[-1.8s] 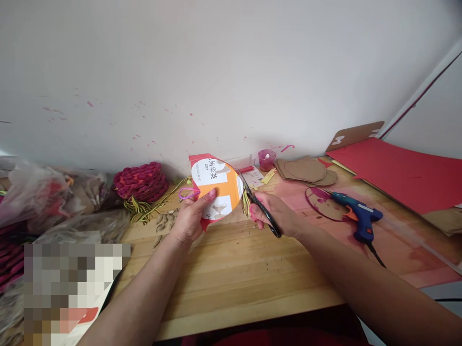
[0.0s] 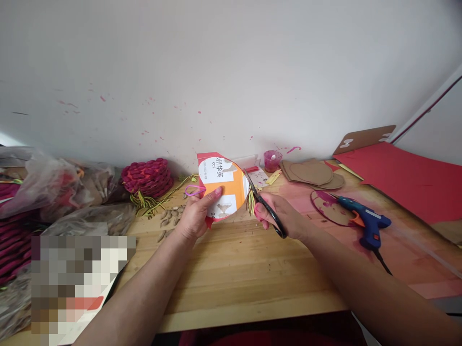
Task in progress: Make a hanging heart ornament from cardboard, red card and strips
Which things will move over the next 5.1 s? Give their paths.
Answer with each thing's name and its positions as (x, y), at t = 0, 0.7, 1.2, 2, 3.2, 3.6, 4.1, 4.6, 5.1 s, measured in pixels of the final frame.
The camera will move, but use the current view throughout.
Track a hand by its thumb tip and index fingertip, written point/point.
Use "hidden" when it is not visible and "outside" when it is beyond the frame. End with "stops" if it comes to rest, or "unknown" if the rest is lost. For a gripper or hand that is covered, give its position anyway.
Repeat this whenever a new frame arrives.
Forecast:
cardboard heart with red card backing and pink loop: (223, 186) (223, 188) (223, 185) (229, 190) (228, 190) (229, 192) (230, 193) (229, 192) (233, 196)
left hand: (225, 189)/(223, 183) (226, 189)/(225, 183) (224, 188)/(223, 184) (231, 193)/(229, 188) (230, 192)/(228, 187) (231, 194)/(229, 189) (232, 196)/(230, 190) (233, 198)/(232, 187) (235, 202)/(236, 191)
right hand: (252, 204)/(260, 212) (250, 207)/(267, 212) (250, 206)/(264, 212) (251, 206)/(265, 211) (250, 204)/(268, 211) stops

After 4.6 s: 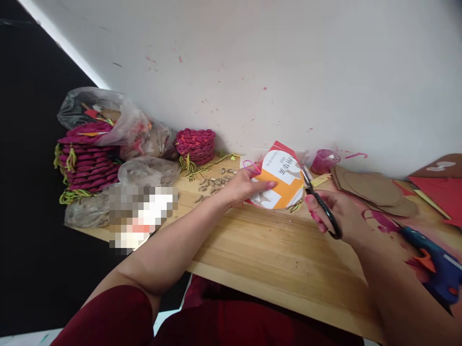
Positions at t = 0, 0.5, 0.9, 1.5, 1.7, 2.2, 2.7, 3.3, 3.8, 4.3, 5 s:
cardboard heart with red card backing and pink loop: (278, 180) (281, 185) (281, 186) (284, 174) (281, 171) (282, 174) (280, 173) (277, 171) (279, 173) (270, 172) (273, 175)
left hand: (284, 187)/(280, 176) (285, 191)/(283, 181) (279, 182)/(275, 178) (287, 185)/(278, 168) (283, 181)/(275, 165) (284, 184)/(275, 168) (283, 183)/(274, 168) (280, 182)/(273, 169) (282, 182)/(274, 171) (273, 174)/(263, 161) (276, 175)/(265, 165)
right hand: (300, 201)/(315, 212) (298, 200)/(314, 211) (301, 195)/(320, 209) (307, 189)/(313, 206) (308, 190)/(310, 208) (313, 187)/(311, 208) (306, 189)/(311, 208) (304, 191)/(311, 207) (307, 190)/(316, 207) (302, 192)/(314, 209) (302, 193)/(313, 209)

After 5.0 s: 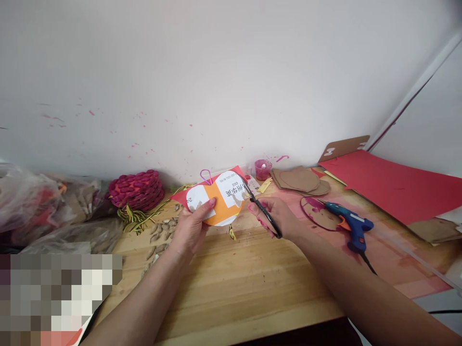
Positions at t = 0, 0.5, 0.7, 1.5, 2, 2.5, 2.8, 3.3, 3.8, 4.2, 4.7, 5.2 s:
cardboard heart with red card backing and pink loop: (217, 199) (218, 201) (217, 200) (217, 201) (216, 202) (213, 201) (211, 200) (210, 200) (208, 199) (205, 199) (207, 197) (205, 195)
black-handled scissors: (260, 206) (259, 206) (260, 205) (259, 206) (258, 206) (259, 208) (257, 208) (257, 212) (256, 214) stops
left hand: (218, 199)/(210, 192) (217, 199)/(210, 190) (219, 201)/(212, 192) (219, 200)/(211, 191) (217, 200)/(208, 192) (213, 198)/(204, 189) (210, 196)/(200, 187) (209, 196)/(200, 183) (206, 196)/(197, 182) (204, 194)/(193, 182) (206, 195)/(197, 181) (206, 195)/(190, 180)
right hand: (244, 208)/(260, 217) (244, 208)/(258, 218) (245, 208)/(261, 218) (245, 207)/(259, 218) (243, 210)/(260, 218) (244, 211)/(262, 218) (242, 213)/(259, 220) (240, 217)/(260, 221) (241, 219)/(261, 222) stops

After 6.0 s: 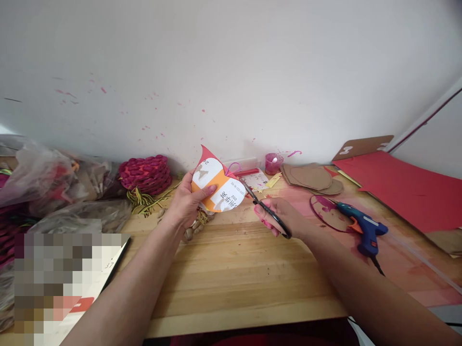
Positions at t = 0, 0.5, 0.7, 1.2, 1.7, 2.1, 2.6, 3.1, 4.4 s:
left hand: (218, 186)/(206, 168) (220, 188)/(207, 169) (219, 188)/(207, 169) (218, 188)/(207, 166) (217, 187)/(206, 166) (216, 187)/(205, 166) (218, 191)/(210, 169) (218, 191)/(210, 168) (221, 194)/(215, 170)
right hand: (249, 212)/(263, 219) (248, 211)/(266, 220) (247, 213)/(267, 220) (247, 217)/(270, 221) (247, 216)/(268, 222) (248, 218)/(265, 223) (246, 218)/(266, 225) stops

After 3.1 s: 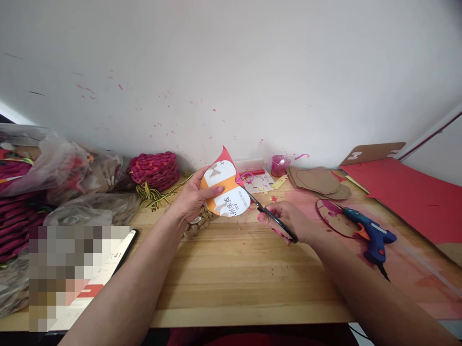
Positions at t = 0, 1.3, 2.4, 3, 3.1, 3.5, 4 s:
right hand: (255, 220)/(269, 225) (254, 221)/(268, 227) (254, 221)/(269, 228) (253, 221)/(268, 227) (253, 221)/(266, 227) (253, 218)/(265, 228) (259, 211)/(266, 230)

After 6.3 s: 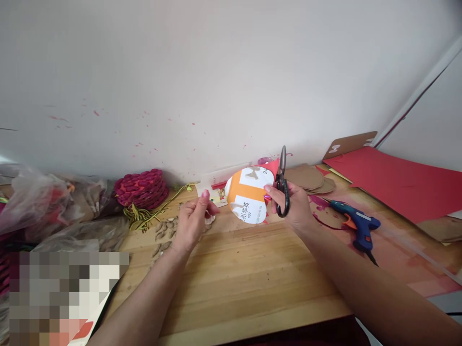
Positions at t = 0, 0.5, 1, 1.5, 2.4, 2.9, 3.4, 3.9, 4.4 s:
cardboard heart with red card backing and pink loop: (250, 193) (239, 203) (230, 196) (230, 196) (232, 198) (233, 198) (234, 198) (232, 199) (228, 198)
black-handled scissors: (282, 183) (271, 191) (263, 194) (259, 202) (260, 204) stops
left hand: (216, 195)/(220, 203) (236, 209)/(235, 201) (229, 206)/(223, 195) (231, 208)/(222, 196) (234, 209)/(222, 193) (236, 210)/(224, 192) (239, 211)/(227, 195) (236, 209)/(224, 193) (229, 205)/(218, 191)
right hand: (261, 187)/(269, 192) (256, 193)/(262, 197) (257, 191)/(258, 207) (247, 203)/(252, 213) (247, 205)/(253, 215) (248, 204)/(252, 215) (249, 202)/(252, 215) (249, 202)/(250, 214) (247, 204)/(257, 215)

